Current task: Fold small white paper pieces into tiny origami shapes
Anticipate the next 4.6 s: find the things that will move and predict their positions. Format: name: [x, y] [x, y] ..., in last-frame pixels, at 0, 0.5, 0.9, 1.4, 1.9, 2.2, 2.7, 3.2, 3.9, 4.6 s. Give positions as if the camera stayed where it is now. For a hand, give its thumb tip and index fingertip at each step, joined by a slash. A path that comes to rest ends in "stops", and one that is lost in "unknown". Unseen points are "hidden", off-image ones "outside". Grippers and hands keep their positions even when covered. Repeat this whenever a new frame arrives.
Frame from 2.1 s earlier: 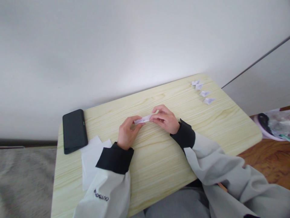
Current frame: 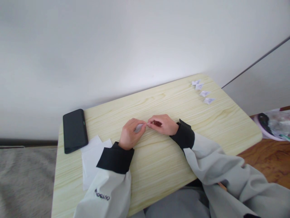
small folded white paper: [142, 126] [143, 127] [143, 126] [143, 125] [144, 122] [146, 121] [145, 128] [146, 121] [148, 121] [146, 123]
left hand: [145, 125]/[146, 125] [146, 125]/[146, 126] [147, 125]/[146, 126] [148, 125]/[147, 125] [146, 125]/[147, 129] [145, 124]/[147, 128] [147, 126]/[148, 126] [147, 125]/[147, 129] [147, 126]/[147, 134] [147, 127]/[146, 136]
right hand: [148, 126]/[149, 126] [149, 126]/[149, 128] [150, 127]/[153, 130] [150, 125]/[152, 128] [151, 122]/[152, 125] [153, 120]/[154, 124] [151, 126]/[154, 129] [153, 120]/[156, 124] [151, 122]/[155, 128] [151, 123]/[155, 131]

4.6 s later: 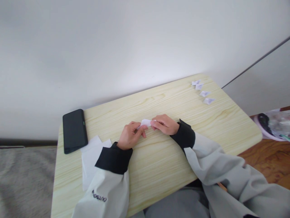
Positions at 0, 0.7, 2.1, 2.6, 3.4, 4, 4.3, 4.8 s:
small folded white paper: [146, 123] [144, 127] [142, 129] stops
left hand: [146, 128]/[145, 136] [147, 127]/[146, 129] stops
right hand: [151, 123]/[155, 131] [151, 123]/[151, 122] [150, 128]/[150, 130] stops

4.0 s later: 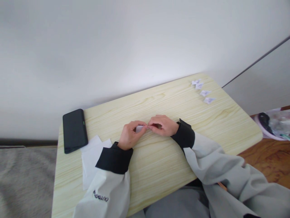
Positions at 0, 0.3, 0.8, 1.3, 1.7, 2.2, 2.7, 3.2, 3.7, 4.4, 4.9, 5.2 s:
small folded white paper: [142, 128] [142, 128] [142, 128] [142, 126] [142, 127] [142, 126] [144, 120] [146, 120] stops
left hand: [147, 127]/[147, 127] [148, 127]/[147, 127] [147, 127]/[147, 127] [147, 126]/[147, 125] [147, 126]/[146, 126] [148, 126]/[147, 126] [144, 123]/[143, 121] [141, 123]/[139, 121] [143, 123]/[143, 121] [144, 125]/[145, 124] [144, 124]/[143, 121] [144, 124]/[143, 125]
right hand: [150, 128]/[150, 129] [150, 128]/[150, 130] [150, 128]/[150, 130] [150, 127]/[149, 127] [151, 126]/[149, 128] [150, 127]/[149, 128] [151, 122]/[150, 119] [152, 122]/[150, 120] [152, 122]/[150, 122] [151, 124]/[149, 124] [151, 123]/[149, 122] [150, 123]/[149, 122]

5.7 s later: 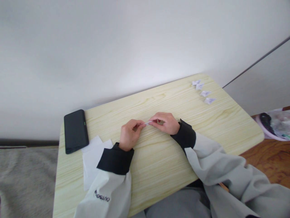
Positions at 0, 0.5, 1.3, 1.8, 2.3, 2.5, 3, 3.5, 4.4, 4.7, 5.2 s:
left hand: [145, 125]/[145, 125] [144, 123]/[144, 122] [141, 121]/[141, 121] [142, 122]/[142, 120] [142, 121]/[141, 119] [143, 121]/[139, 121] [141, 120]/[142, 122] [143, 123]/[144, 121] [143, 123]/[143, 122] [144, 123]/[144, 122] [147, 126]/[147, 124]
right hand: [150, 125]/[149, 124] [150, 123]/[149, 120] [152, 120]/[152, 123] [151, 119]/[152, 123] [151, 118]/[153, 123] [151, 121]/[150, 123] [152, 119]/[151, 122] [152, 121]/[150, 123] [152, 118]/[154, 126] [153, 118]/[154, 125] [152, 121]/[156, 128]

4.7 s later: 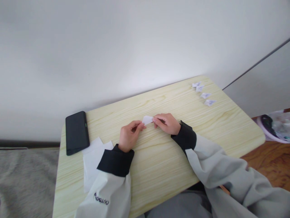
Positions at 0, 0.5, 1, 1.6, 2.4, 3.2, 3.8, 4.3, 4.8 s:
small folded white paper: [147, 121] [149, 123] [148, 122] [148, 122] [147, 131] [147, 123] stops
left hand: [144, 125]/[144, 124] [147, 127]/[148, 125] [143, 124]/[147, 127] [145, 125]/[147, 133] [147, 127]/[147, 129] [146, 126]/[147, 136] [149, 128]/[146, 117] [148, 127]/[145, 120] [148, 127]/[145, 117]
right hand: [153, 120]/[155, 127] [153, 122]/[156, 129] [152, 119]/[157, 127] [153, 119]/[158, 128] [150, 129]/[156, 132] [151, 123]/[158, 131] [151, 121]/[156, 129] [150, 123]/[156, 130] [151, 124]/[153, 128]

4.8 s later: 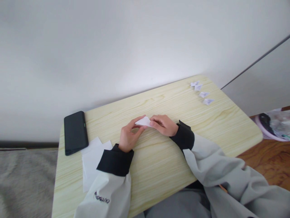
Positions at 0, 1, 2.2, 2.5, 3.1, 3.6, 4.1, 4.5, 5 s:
small folded white paper: [145, 122] [144, 122] [148, 122] [148, 121] [149, 123] [146, 126] [146, 128] stops
left hand: [147, 127]/[144, 117] [147, 127]/[144, 118] [147, 127]/[147, 119] [146, 127]/[146, 118] [146, 125]/[147, 121] [146, 121]/[149, 123] [145, 123]/[148, 123] stops

